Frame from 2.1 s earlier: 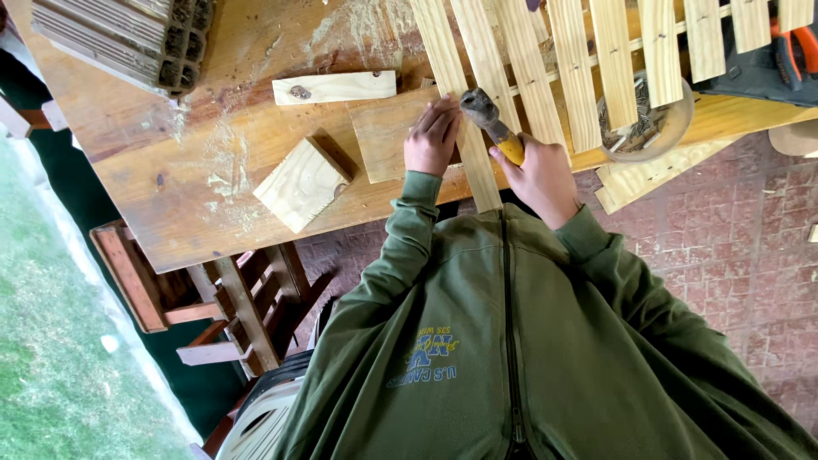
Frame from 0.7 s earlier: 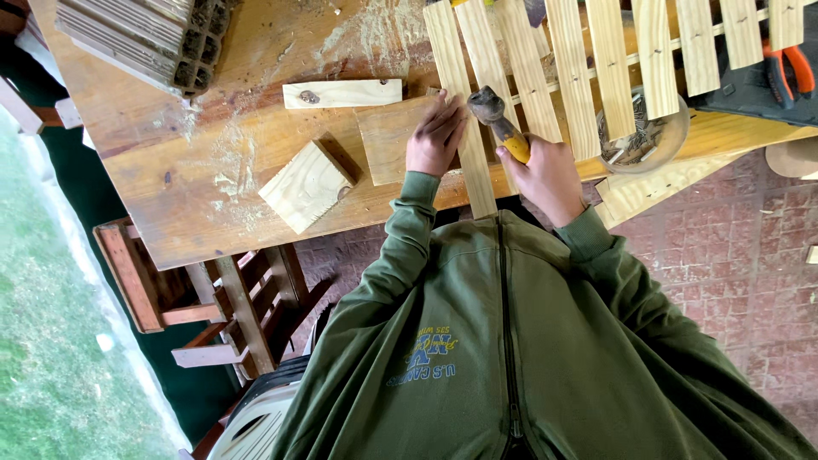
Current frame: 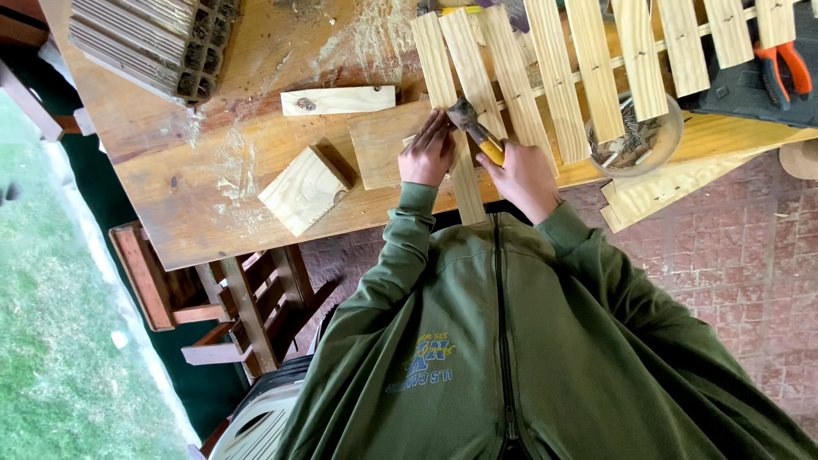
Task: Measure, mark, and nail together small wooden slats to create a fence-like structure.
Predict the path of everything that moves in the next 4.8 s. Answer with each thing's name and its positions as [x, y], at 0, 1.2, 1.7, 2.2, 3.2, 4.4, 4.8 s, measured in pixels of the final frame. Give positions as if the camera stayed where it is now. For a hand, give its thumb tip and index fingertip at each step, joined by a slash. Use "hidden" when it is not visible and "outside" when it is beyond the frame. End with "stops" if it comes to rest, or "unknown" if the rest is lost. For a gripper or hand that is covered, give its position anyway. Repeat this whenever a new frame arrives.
yellow-handled hammer: [478, 132] [483, 132] [481, 124] [478, 125] [600, 169] [569, 156] [569, 156]
right hand: [481, 159]/[500, 162] [483, 160]/[499, 164] [483, 159]/[499, 163] [484, 159]/[500, 161] [572, 206]/[579, 210] [527, 214]/[544, 229] [478, 136]/[477, 143]

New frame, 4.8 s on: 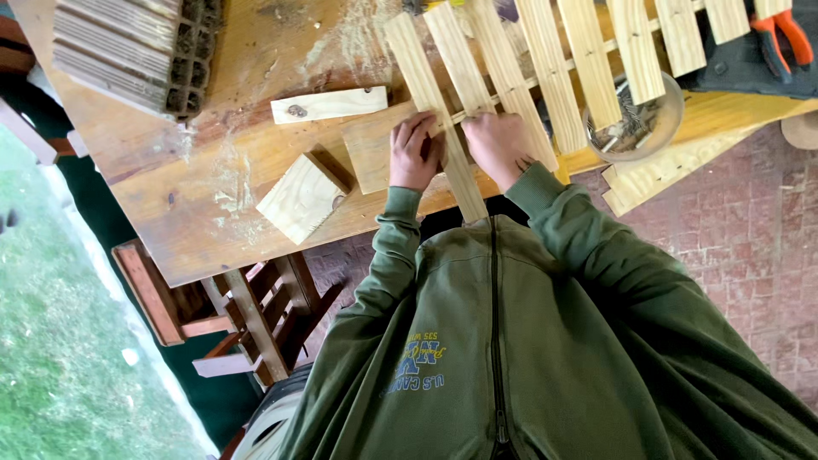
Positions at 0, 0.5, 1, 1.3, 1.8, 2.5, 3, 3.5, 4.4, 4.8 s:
small metal nail: hidden [481, 122] [513, 151] [527, 137] [550, 150] [553, 176] hidden hidden hidden hidden
right hand: [471, 129]/[471, 137] [481, 133]/[483, 129] [521, 152]/[512, 151] [533, 143]/[534, 138] [556, 153]/[560, 142] [552, 178]/[563, 169] [552, 197]/[543, 190] [559, 170]/[534, 184] [529, 165]/[530, 192] [530, 165]/[532, 193]

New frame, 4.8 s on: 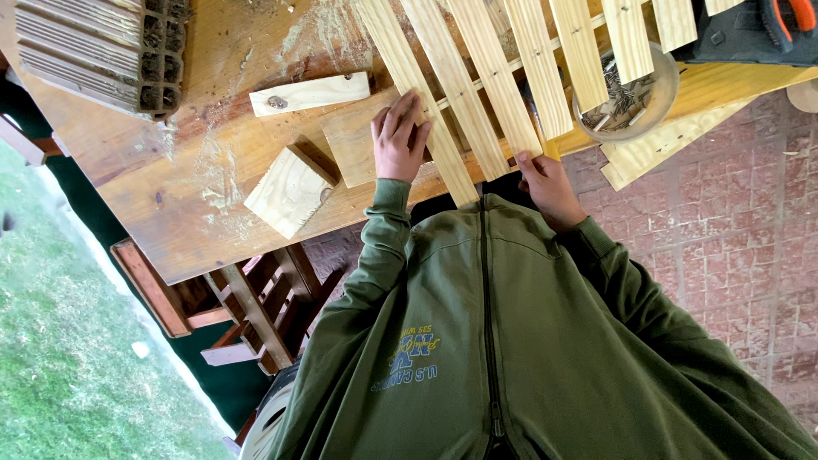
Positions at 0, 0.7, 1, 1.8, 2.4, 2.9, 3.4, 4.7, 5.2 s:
small metal nail: hidden hidden hidden hidden hidden [479, 111] [430, 109] [425, 109] [426, 102]
right hand: [521, 150]/[524, 179] [520, 150]/[522, 176] [520, 152]/[521, 179] [538, 164]/[538, 182] [538, 179]/[528, 175] [480, 117]/[479, 111] [433, 110]/[431, 104] [439, 119]/[425, 109] [428, 103]/[426, 101]

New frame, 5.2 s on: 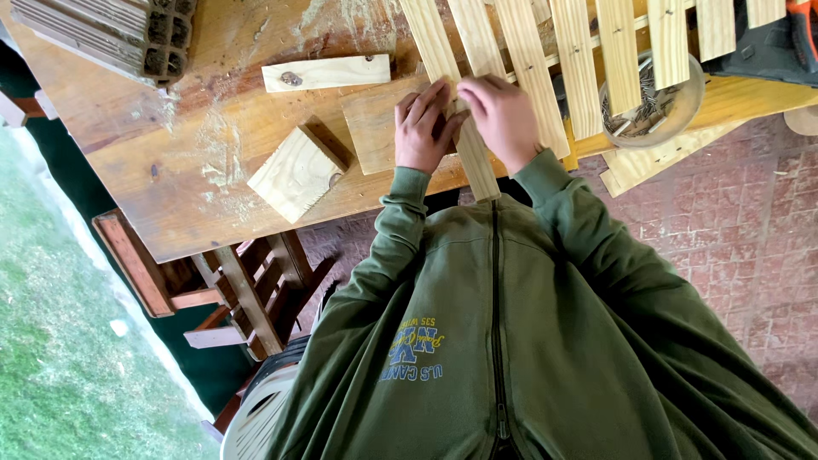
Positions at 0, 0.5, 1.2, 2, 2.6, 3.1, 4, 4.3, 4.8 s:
left hand: [462, 115]/[449, 91] [464, 113]/[449, 87] [457, 115]/[449, 88] [444, 104]/[450, 101] [451, 106]/[450, 104] stops
right hand: [458, 95]/[456, 92] [461, 95]/[459, 90] [463, 109]/[455, 101] [469, 108]/[459, 107] [469, 108]/[453, 103] [466, 108]/[452, 104] [464, 109]/[455, 108] [463, 110]/[453, 107] [523, 186]/[544, 202]

